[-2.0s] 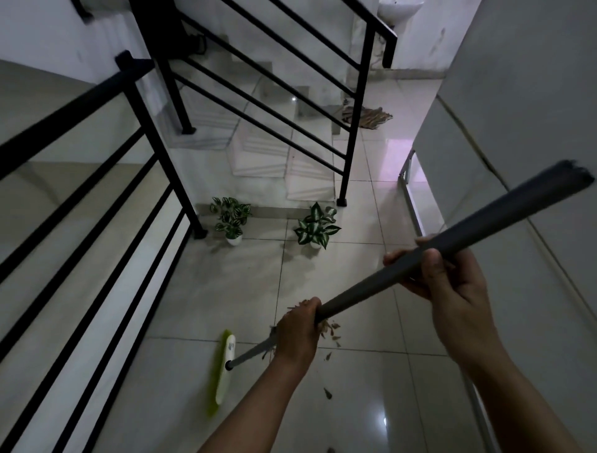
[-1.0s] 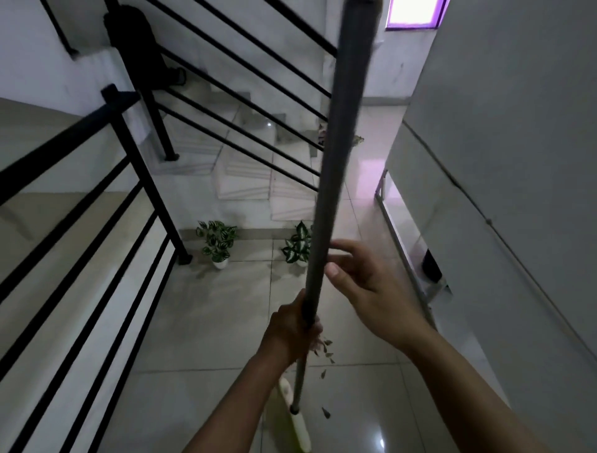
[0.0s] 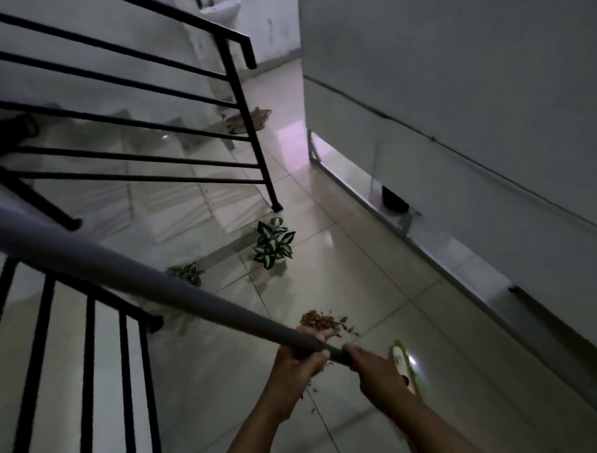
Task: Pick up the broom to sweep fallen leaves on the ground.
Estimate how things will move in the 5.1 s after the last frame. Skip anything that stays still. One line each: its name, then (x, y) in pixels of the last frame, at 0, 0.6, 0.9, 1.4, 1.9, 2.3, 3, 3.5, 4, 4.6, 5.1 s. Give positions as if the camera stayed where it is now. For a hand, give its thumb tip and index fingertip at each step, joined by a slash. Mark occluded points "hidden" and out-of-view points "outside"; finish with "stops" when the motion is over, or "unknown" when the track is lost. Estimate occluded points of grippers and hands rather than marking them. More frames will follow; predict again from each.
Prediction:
broom with gray handle and green bristles: (336, 355) (282, 352) (258, 346) (210, 329) (265, 328) (254, 344) (172, 367) (237, 357) outside outside outside
pile of dry brown leaves: (322, 325) (322, 325) (322, 325) (296, 326) (273, 331) (273, 331) (252, 337) (281, 332) (299, 366) (309, 368) (309, 368)
left hand: (325, 357)/(323, 347) (223, 303)/(214, 276) (179, 311)/(171, 291) (106, 298)/(101, 306) (171, 317)/(163, 314) (190, 346)/(185, 333) (66, 390)/(49, 389) (187, 394)/(179, 396) outside outside outside
right hand: (365, 366)/(341, 346) (294, 362)/(299, 340) (282, 357)/(278, 347) (237, 339)/(238, 333) (294, 335)/(284, 322) (273, 349)/(272, 339) (195, 368)/(201, 356) (256, 357)/(249, 348) outside outside outside/(265, 445)

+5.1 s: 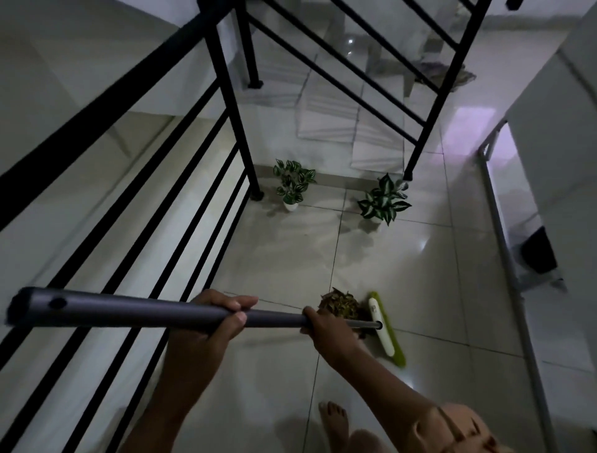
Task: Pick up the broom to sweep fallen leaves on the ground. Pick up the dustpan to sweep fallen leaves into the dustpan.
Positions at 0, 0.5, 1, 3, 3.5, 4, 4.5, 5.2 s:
broom with gray handle and green bristles: (300, 320) (326, 274) (365, 256) (426, 263) (454, 248) (422, 272) (391, 306) outside
left hand: (250, 315)/(242, 311) (279, 246)/(280, 236) (315, 280)/(318, 258) (409, 275)/(407, 286) (429, 266)/(430, 257) (395, 285)/(398, 274) (366, 312)/(378, 300) outside/(507, 427)
right hand: (303, 325)/(303, 312) (325, 284)/(325, 273) (352, 270)/(360, 259) (493, 213)/(495, 210) (592, 183)/(547, 174) (527, 219)/(510, 206) (459, 262)/(474, 252) outside

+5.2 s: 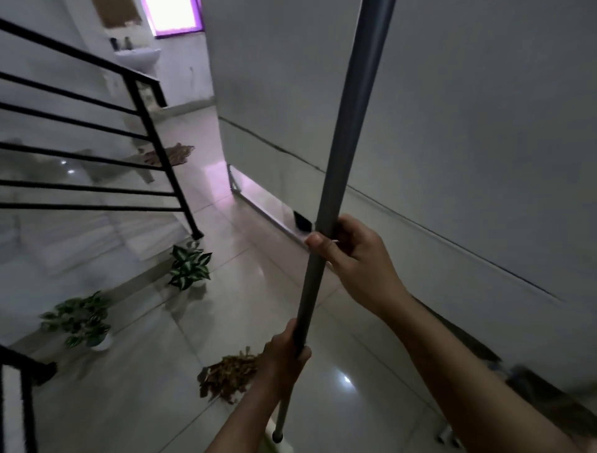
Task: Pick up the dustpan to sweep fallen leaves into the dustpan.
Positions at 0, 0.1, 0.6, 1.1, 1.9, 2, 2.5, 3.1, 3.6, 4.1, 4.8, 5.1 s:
broom with gray handle and green bristles: (304, 318) (334, 326) outside outside outside outside outside outside hidden outside outside (369, 418)
cream long-handled dustpan: hidden hidden (508, 441) (508, 441) (508, 441) outside outside outside outside outside outside outside
left hand: (307, 345)/(304, 323) (335, 350)/(332, 323) outside/(569, 446) outside outside outside outside outside outside outside/(589, 364) (225, 452)/outside outside
right hand: (309, 233)/(308, 219) (348, 240)/(347, 228) outside outside outside outside outside outside unknown

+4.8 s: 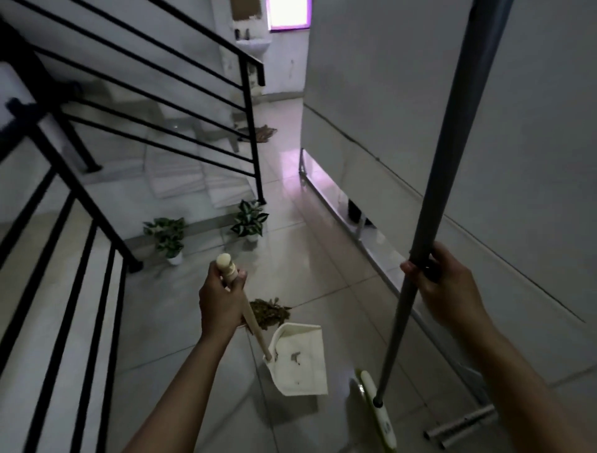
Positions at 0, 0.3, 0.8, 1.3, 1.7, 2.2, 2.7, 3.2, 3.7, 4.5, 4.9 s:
broom with gray handle and green bristles: (403, 313) (331, 273) (277, 222) (265, 200) (252, 198) (243, 196) (241, 194) (240, 183) (247, 188) (204, 241) (183, 267)
cream long-handled dustpan: (294, 357) (258, 346) (222, 328) (197, 317) (196, 315) (198, 315) (209, 308) (210, 309) stops
left hand: (243, 268)/(233, 265) (174, 270)/(164, 269) (134, 242)/(125, 243) (125, 230)/(119, 228) (127, 225)/(120, 224) (121, 213)/(111, 213) (138, 210)/(130, 211) (137, 210)/(105, 205) (173, 240)/(152, 237) (161, 210)/(158, 206) (133, 240)/(122, 236)
right hand: (404, 262)/(406, 245) (328, 234)/(330, 213) (269, 197)/(271, 184) (257, 177)/(260, 169) (249, 174)/(252, 168) (243, 175)/(248, 166) (242, 177)/(244, 168) (242, 175)/(238, 165) (240, 187)/(239, 181) (210, 257)/(208, 250) (196, 285)/(196, 279)

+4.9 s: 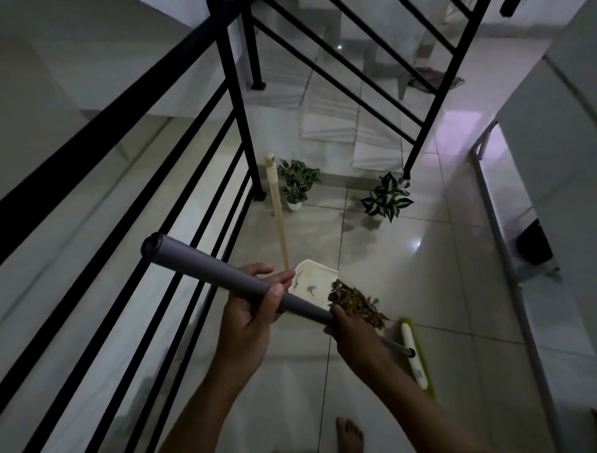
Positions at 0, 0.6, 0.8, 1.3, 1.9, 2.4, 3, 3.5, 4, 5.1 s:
broom with gray handle and green bristles: (325, 317) (277, 313) (269, 311) (265, 320) (298, 323) (339, 268) (354, 227) (359, 219) stops
pile of dry brown leaves: (356, 305) (337, 306) (336, 307) (340, 309) (350, 302) stops
left hand: (285, 281)/(274, 267) (211, 284)/(206, 280) (200, 280)/(195, 279) (187, 313)/(178, 296) (241, 300)/(239, 298) (289, 246)/(286, 221) (275, 191)/(255, 176) (280, 174)/(272, 166) (281, 174)/(274, 166) (289, 180)/(283, 171)
right hand: (325, 323)/(326, 310) (280, 318)/(285, 308) (272, 316)/(276, 307) (270, 322)/(270, 311) (301, 328)/(300, 315) (334, 278)/(333, 265) (346, 234)/(348, 226) (348, 225)/(350, 218) stops

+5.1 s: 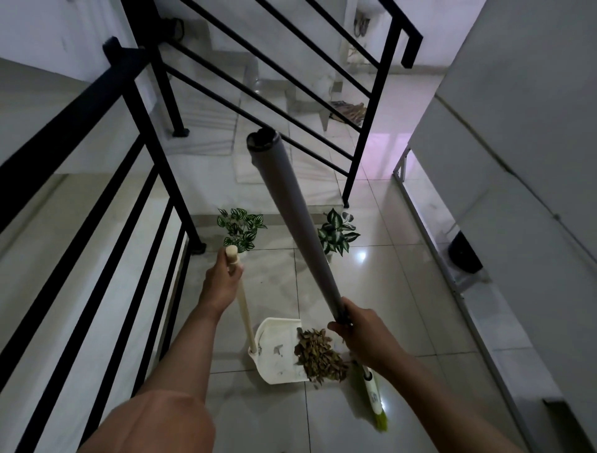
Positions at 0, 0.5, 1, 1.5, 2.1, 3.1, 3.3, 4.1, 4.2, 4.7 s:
broom with gray handle and green bristles: (338, 308) (334, 322) (292, 380) outside outside outside outside outside outside outside
pile of dry brown leaves: (320, 355) (320, 355) (320, 355) (335, 419) outside outside (296, 443) (303, 445) (301, 431) (310, 440)
left hand: (243, 263)/(232, 252) (224, 303)/(204, 284) (252, 447)/(248, 345) outside outside outside outside outside outside outside
right hand: (329, 317)/(328, 304) (326, 330)/(324, 318) (292, 393)/(290, 375) outside/(250, 448) outside outside outside outside outside outside

